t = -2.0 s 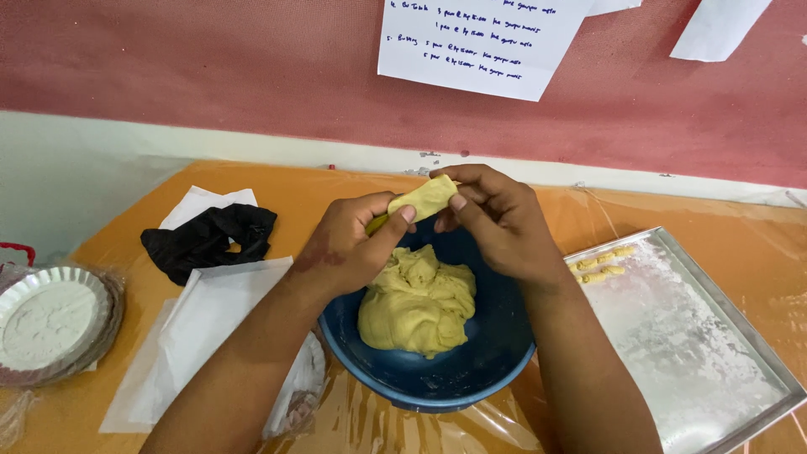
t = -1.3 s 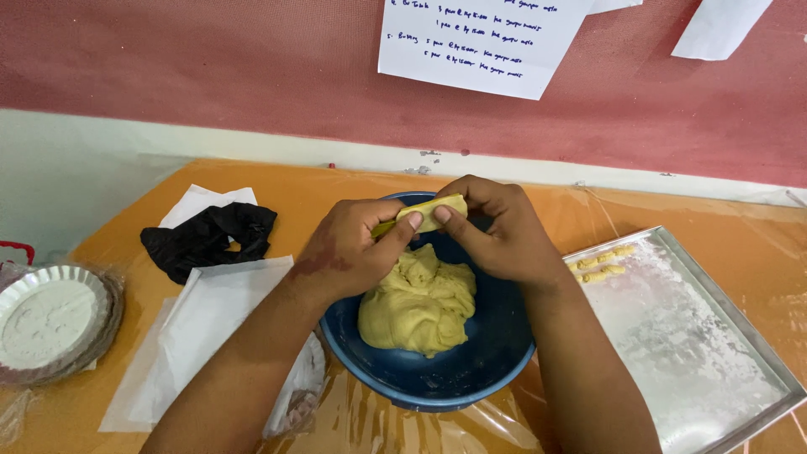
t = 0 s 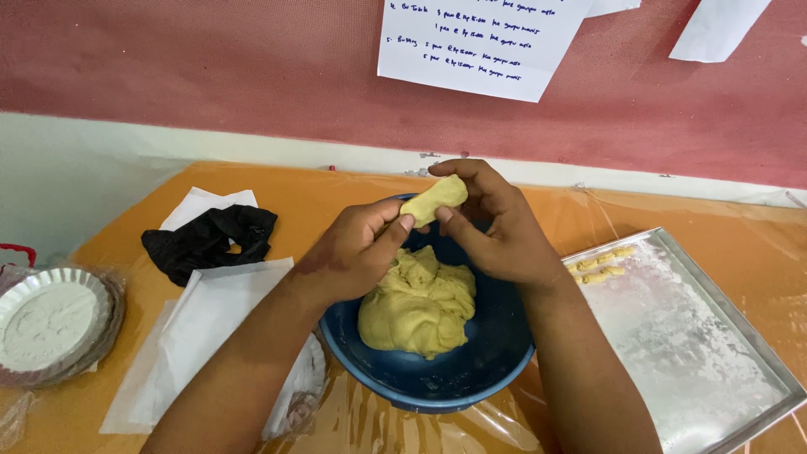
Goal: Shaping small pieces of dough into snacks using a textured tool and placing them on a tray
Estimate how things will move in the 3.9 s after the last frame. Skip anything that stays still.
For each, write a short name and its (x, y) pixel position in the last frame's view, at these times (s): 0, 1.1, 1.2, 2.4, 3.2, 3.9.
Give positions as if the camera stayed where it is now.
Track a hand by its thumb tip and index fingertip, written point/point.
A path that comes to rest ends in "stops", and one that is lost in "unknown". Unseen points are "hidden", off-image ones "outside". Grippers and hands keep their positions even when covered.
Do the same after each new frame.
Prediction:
yellow ridged plastic paddle: (412, 213) (405, 217) (405, 216) (392, 195) (413, 209) (416, 216)
small piece of yellow dough: (434, 201) (425, 207) (425, 206) (409, 180) (433, 208) (437, 207)
left hand: (403, 217)/(407, 247) (409, 224)/(387, 252) (410, 223)/(388, 250) (402, 192)/(404, 226) (407, 205)/(406, 242) (406, 230)/(408, 253)
right hand: (437, 209)/(428, 171) (463, 194)/(433, 182) (464, 195)/(434, 183) (438, 229)/(436, 147) (448, 196)/(433, 191) (449, 193)/(439, 183)

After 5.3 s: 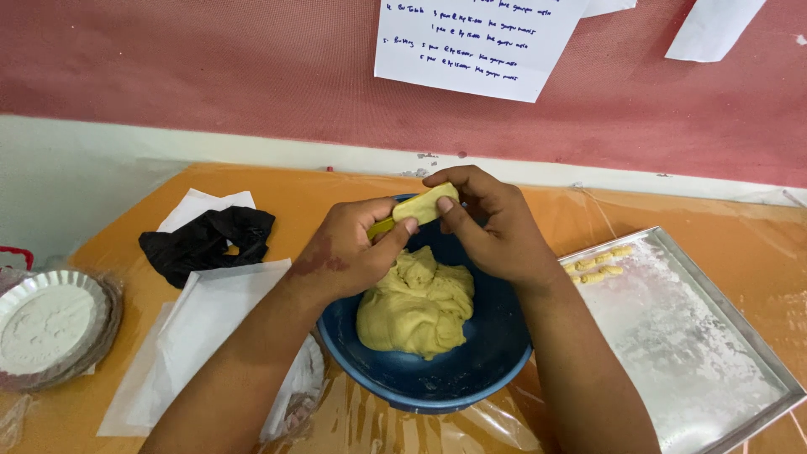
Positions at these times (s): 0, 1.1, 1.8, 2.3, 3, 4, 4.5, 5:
yellow ridged plastic paddle: (403, 216) (392, 197) (401, 210) (403, 211) (430, 204) (424, 205) (428, 208) (420, 218)
small piece of yellow dough: (425, 204) (407, 180) (422, 196) (423, 195) (446, 189) (429, 182) (433, 186) (430, 195)
left hand: (407, 219)/(397, 250) (384, 198)/(391, 228) (414, 227)/(414, 236) (408, 216)/(411, 233) (407, 222)/(422, 243) (426, 249)/(435, 232) (424, 252)/(433, 238) (418, 222)/(397, 260)
right hand: (446, 200)/(428, 183) (456, 202)/(432, 150) (440, 209)/(428, 162) (439, 206)/(428, 167) (460, 184)/(476, 134) (420, 228)/(450, 135) (432, 209)/(446, 139) (419, 228)/(425, 157)

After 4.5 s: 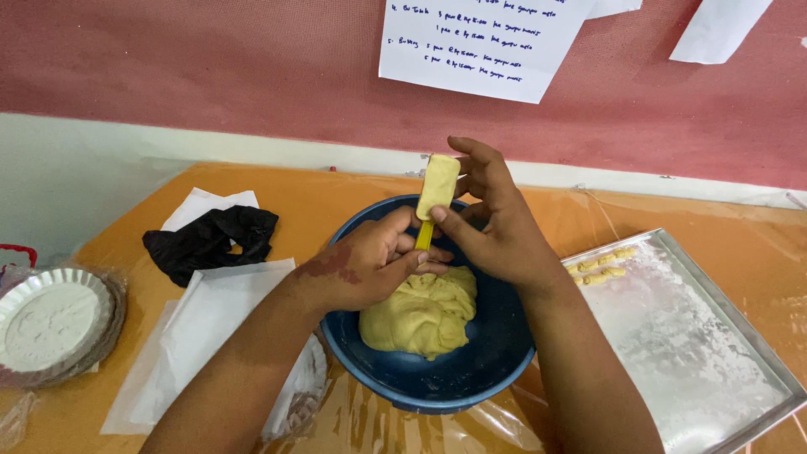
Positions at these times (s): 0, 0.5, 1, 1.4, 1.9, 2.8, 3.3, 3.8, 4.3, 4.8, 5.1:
yellow ridged plastic paddle: (432, 208) (424, 218) (422, 226) (425, 224) (424, 220) (422, 222) (419, 218) (416, 215) (414, 216) stops
small piece of yellow dough: (438, 187) (434, 195) (432, 204) (439, 206) (446, 208) (443, 215) (439, 213) (437, 206) (434, 208) (429, 202) (432, 201)
left hand: (428, 252)/(437, 239) (423, 222)/(401, 260) (424, 222)/(403, 266) (421, 234)/(417, 270) (408, 221)/(412, 247) (418, 218)/(403, 241) (413, 225)/(398, 247) (411, 225)/(393, 249) (407, 218)/(393, 245) stops
right hand: (436, 210)/(451, 140) (423, 229)/(429, 158) (431, 228)/(424, 170) (437, 224)/(431, 175) (443, 217)/(435, 192) (442, 214)/(432, 210) (434, 226)/(427, 196) (447, 213)/(431, 188) (453, 206)/(429, 185) (454, 208)/(435, 175) (463, 201)/(439, 173)

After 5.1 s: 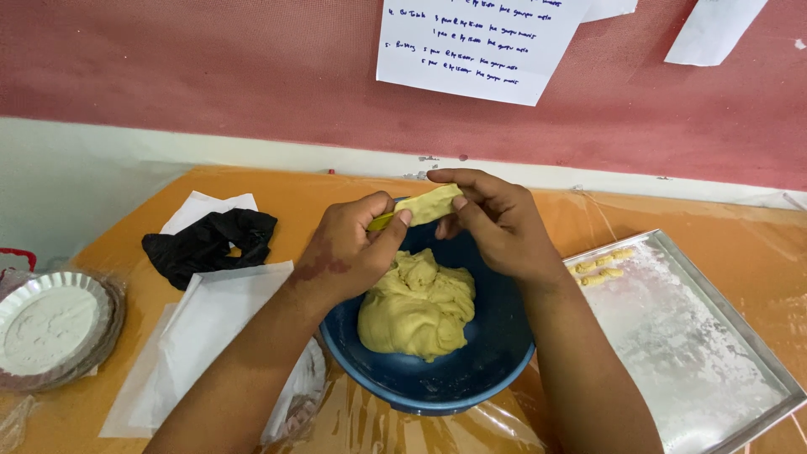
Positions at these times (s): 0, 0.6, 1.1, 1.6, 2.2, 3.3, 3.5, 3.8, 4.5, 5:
right hand: (460, 202)/(436, 175) (447, 205)/(431, 192) (455, 199)/(435, 190) (462, 194)/(437, 191) (445, 204)/(432, 198) (434, 224)/(429, 186) (433, 224)/(430, 185) (432, 222)/(429, 182) (427, 227)/(423, 185) (444, 219)/(421, 185)

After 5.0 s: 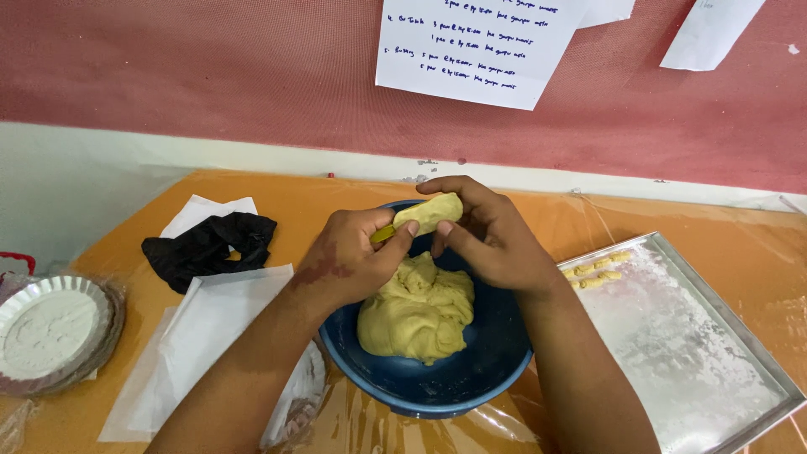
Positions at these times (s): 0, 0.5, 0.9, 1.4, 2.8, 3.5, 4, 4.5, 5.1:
yellow ridged plastic paddle: (409, 224) (407, 225) (410, 227) (414, 224) (415, 199) (426, 211) (428, 216) (429, 219) (430, 224)
small piece of yellow dough: (429, 213) (429, 215) (430, 218) (435, 214) (424, 179) (431, 191) (434, 197) (437, 199) (441, 199)
left hand: (407, 225)/(376, 261) (406, 218)/(379, 261) (402, 220)/(378, 261) (402, 220)/(384, 265) (401, 227)/(422, 222) (414, 258)/(439, 228) (408, 257)/(430, 235) (415, 263)/(439, 239) (417, 267)/(441, 247)
right hand: (443, 223)/(419, 189) (453, 208)/(424, 191) (465, 198)/(431, 191) (444, 213)/(429, 192) (420, 241)/(442, 156) (424, 221)/(445, 149) (421, 228)/(456, 141) (421, 229)/(449, 144) (445, 203)/(466, 141)

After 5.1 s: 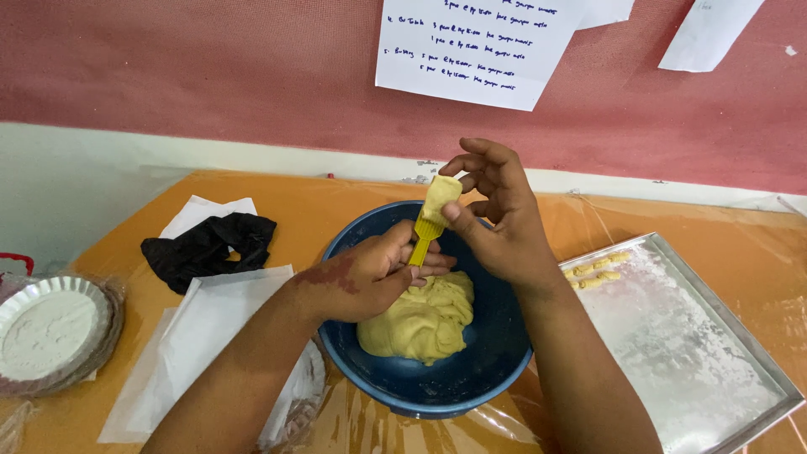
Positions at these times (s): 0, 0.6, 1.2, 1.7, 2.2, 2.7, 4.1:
yellow ridged plastic paddle: (430, 224) (430, 224) (432, 227) (431, 225) (432, 223) (433, 226) (370, 201)
small piece of yellow dough: (441, 199) (442, 196) (445, 196) (447, 189) (451, 182) (460, 179) (560, 153)
left hand: (418, 267)/(441, 248) (417, 270)/(440, 251) (418, 273)/(439, 256) (417, 271)/(439, 253) (417, 271)/(440, 255) (416, 271)/(437, 254) (371, 245)/(383, 220)
right hand: (445, 204)/(467, 142) (458, 190)/(475, 139) (454, 190)/(486, 139) (445, 196)/(472, 151) (459, 185)/(458, 173) (458, 186)/(462, 168) (557, 163)/(564, 150)

